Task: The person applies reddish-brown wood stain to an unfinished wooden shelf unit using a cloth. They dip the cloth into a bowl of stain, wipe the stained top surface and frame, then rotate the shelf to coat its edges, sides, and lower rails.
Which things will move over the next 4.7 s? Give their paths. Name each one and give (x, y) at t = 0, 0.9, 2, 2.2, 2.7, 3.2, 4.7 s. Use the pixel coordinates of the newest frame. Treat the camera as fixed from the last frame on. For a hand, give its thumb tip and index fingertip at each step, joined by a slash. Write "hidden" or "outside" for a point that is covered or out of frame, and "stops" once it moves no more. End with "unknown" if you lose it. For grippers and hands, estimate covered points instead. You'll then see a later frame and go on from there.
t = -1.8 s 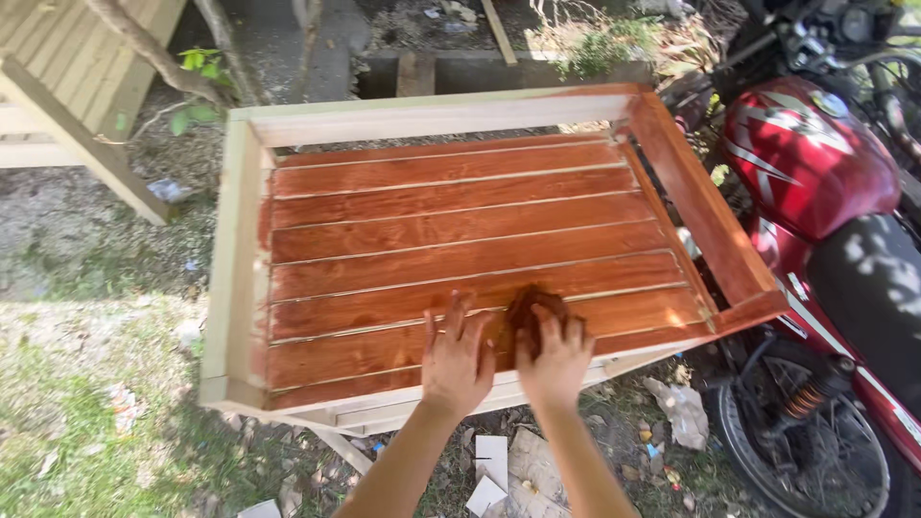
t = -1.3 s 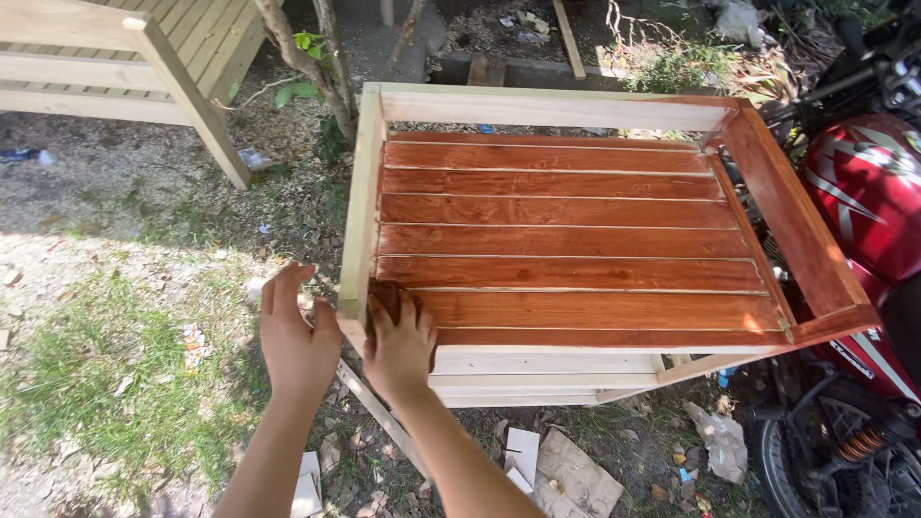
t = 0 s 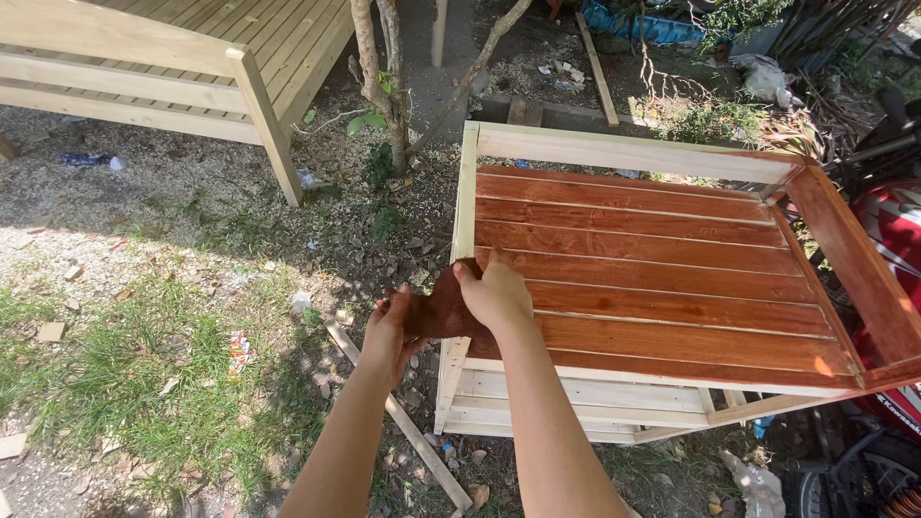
brown stain-soaked cloth: (445, 307) (451, 259) (445, 182) (451, 182) (472, 240) (482, 307) (464, 336)
left hand: (403, 294)/(406, 292) (426, 244)/(414, 226) (423, 218)/(423, 213) (419, 222)/(420, 217) (447, 241)/(445, 230) (462, 304)/(467, 278) (458, 321)/(459, 307)
right hand: (451, 265)/(491, 252) (446, 256)/(482, 250) (464, 154)/(476, 184) (468, 159)/(481, 186) (474, 228)/(489, 257) (479, 290)/(496, 316) (471, 318)/(492, 319)

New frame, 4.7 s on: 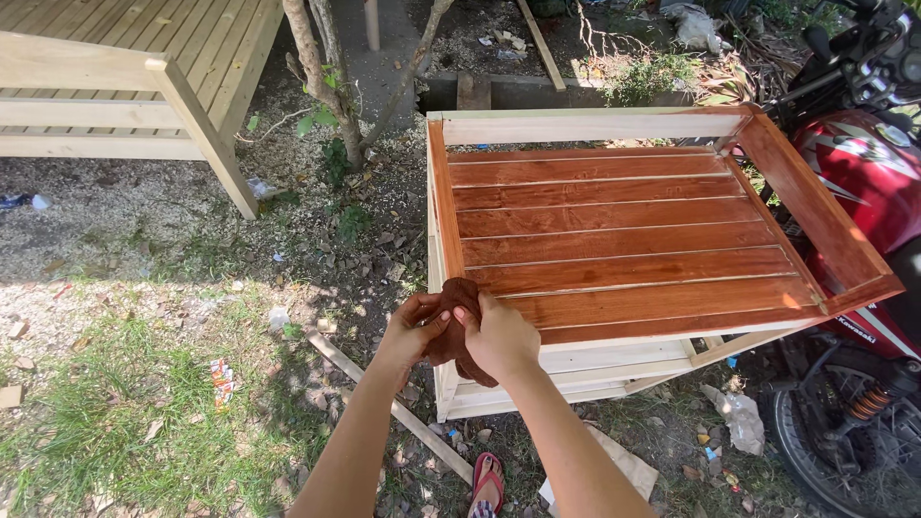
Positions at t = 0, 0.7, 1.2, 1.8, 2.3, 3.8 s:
brown stain-soaked cloth: (456, 328) (559, 227) (454, 330) (450, 321) (459, 303) (425, 194)
left hand: (448, 315)/(445, 300) (494, 236)/(471, 209) (416, 277)/(412, 269) (405, 279)/(406, 272) (398, 285)/(387, 265) (389, 194)/(384, 182)
right hand: (460, 311)/(480, 307) (568, 214)/(571, 190) (451, 344)/(452, 314) (451, 327)/(456, 298) (459, 303)/(469, 286) (422, 189)/(425, 175)

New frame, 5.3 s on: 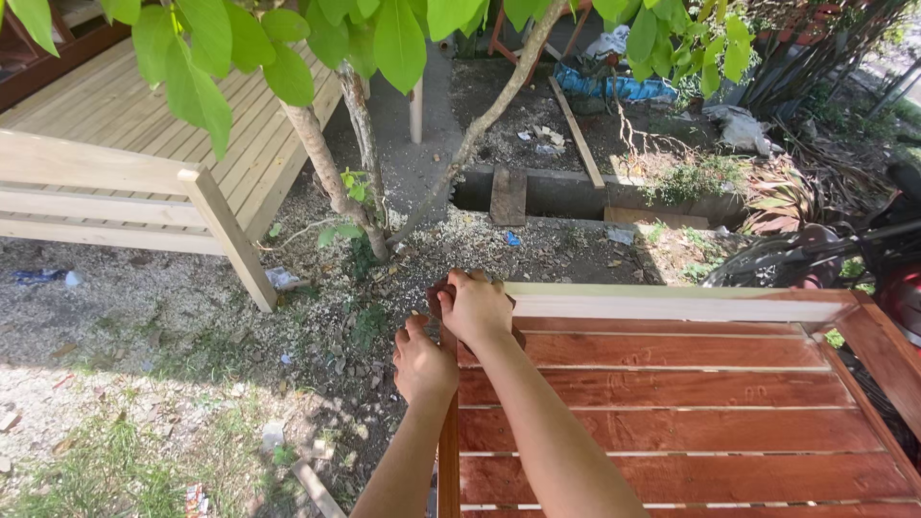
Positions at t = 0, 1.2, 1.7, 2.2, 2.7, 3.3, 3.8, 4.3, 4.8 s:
brown stain-soaked cloth: (449, 302) (480, 291) (581, 292) (605, 305) (484, 298) (766, 323) (649, 291) (745, 312) (727, 326)
left hand: (447, 323)/(424, 319) (432, 320)/(415, 324) (431, 303)/(394, 284) (400, 300)/(403, 293) (433, 294)/(420, 268) (622, 309)/(610, 279) (595, 337)/(599, 270) (585, 338)/(596, 273) (590, 337)/(595, 278)
right hand: (443, 297)/(453, 288) (420, 286)/(423, 279) (569, 281)/(571, 282) (567, 280)/(575, 288) (455, 293)/(455, 284) (767, 287)/(772, 289) (639, 294)/(642, 288) (719, 307)/(758, 304) (744, 315)/(773, 308)

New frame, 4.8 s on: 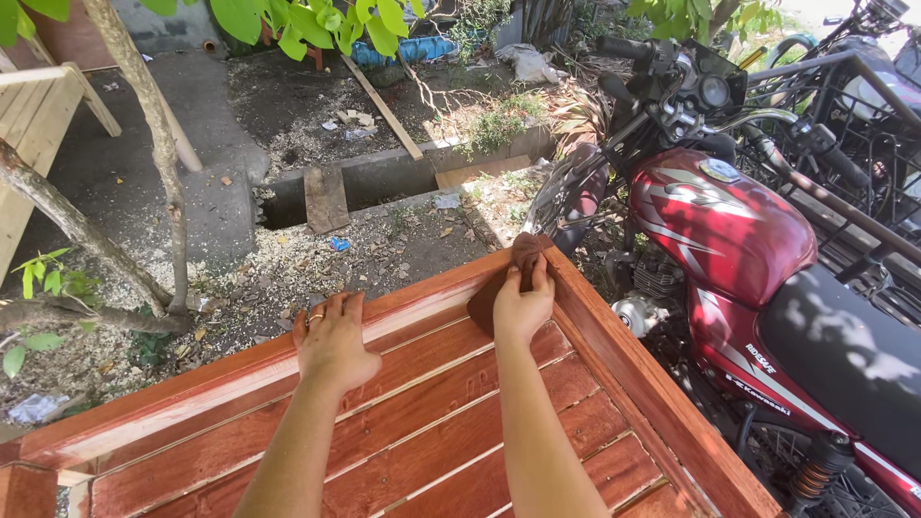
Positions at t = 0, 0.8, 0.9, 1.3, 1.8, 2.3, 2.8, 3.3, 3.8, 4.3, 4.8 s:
brown stain-soaked cloth: (505, 286) (497, 290) (493, 301) (496, 296) (471, 299) (516, 289) (502, 314) (498, 311) (487, 308) (411, 349) (469, 323)
left hand: (364, 362)/(355, 292) (363, 362)/(355, 291) (366, 361)/(357, 289) (369, 360)/(361, 291) (367, 363)/(362, 292) (377, 363)/(371, 291) (378, 363)/(371, 294) (371, 366)/(369, 294) (375, 366)/(369, 295) (281, 359)/(280, 332) (263, 385)/(272, 345)
right hand: (513, 270)/(537, 253) (510, 266)/(531, 253) (518, 276)/(536, 267) (523, 268)/(543, 261) (478, 294)/(500, 279) (548, 261)/(556, 256) (533, 282)/(535, 287) (527, 282)/(543, 285) (523, 276)/(534, 269) (359, 343)/(366, 326) (501, 279)/(513, 272)

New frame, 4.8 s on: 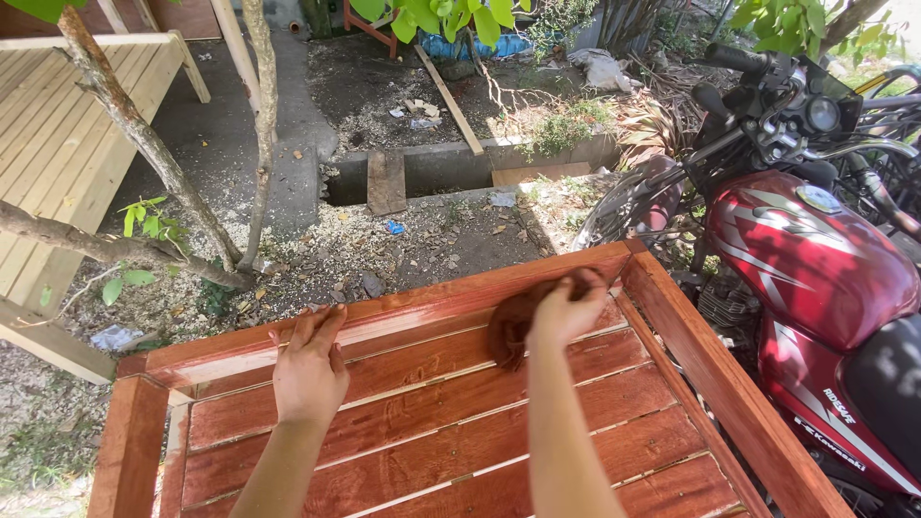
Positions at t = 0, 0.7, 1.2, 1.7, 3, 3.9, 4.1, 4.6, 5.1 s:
brown stain-soaked cloth: (527, 319) (494, 310) (313, 348) (483, 326) (322, 342) (374, 352) (423, 321) (428, 291) (234, 325)
left hand: (330, 347)/(343, 310) (332, 354)/(357, 309) (308, 360)/(293, 331) (237, 399)/(219, 343) (243, 380)/(173, 362) (245, 402)/(173, 367) (249, 381)/(181, 363) (243, 386)/(189, 365) (215, 388)/(205, 355)
right hand: (565, 280)/(579, 274) (505, 287)/(535, 285) (291, 327)/(331, 313) (528, 291)/(539, 290) (310, 333)/(323, 322) (405, 320)/(412, 318) (450, 279)/(458, 272) (387, 300)/(446, 260) (266, 365)/(225, 327)

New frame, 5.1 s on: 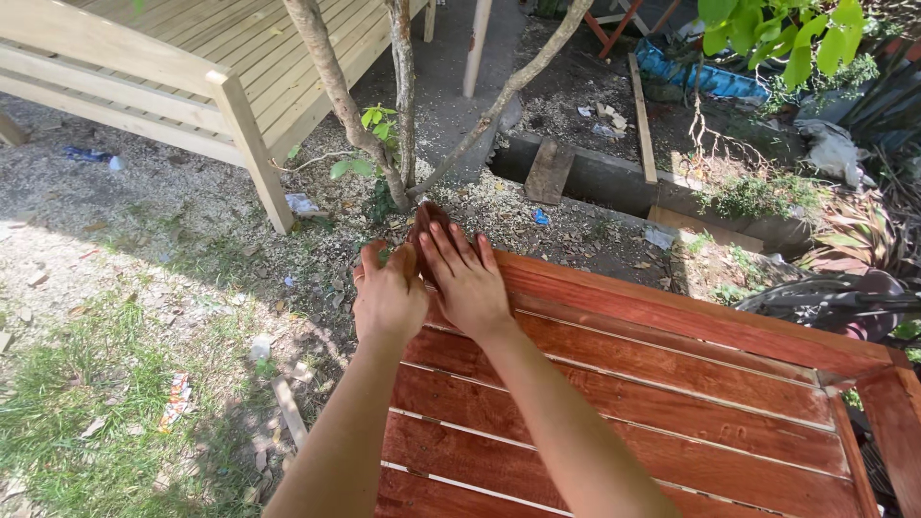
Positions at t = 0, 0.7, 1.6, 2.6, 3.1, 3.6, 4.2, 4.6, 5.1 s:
brown stain-soaked cloth: (432, 237) (490, 278) (499, 292) (543, 296) (462, 284) (536, 319) (441, 293) (439, 300) (417, 300)
left hand: (410, 280)/(410, 251) (412, 284)/(409, 253) (413, 282)/(409, 248) (412, 278)/(414, 254) (408, 284)/(404, 249) (408, 262)/(406, 248) (403, 275)/(406, 253) (402, 248)/(381, 227) (390, 249)/(371, 228)
right hand: (438, 281)/(427, 235) (502, 329)/(488, 270) (462, 320)/(452, 280) (570, 314)/(571, 262) (488, 271)/(488, 236) (583, 290)/(583, 262) (443, 254)/(435, 231) (436, 264)/(425, 236) (387, 233)/(392, 220)

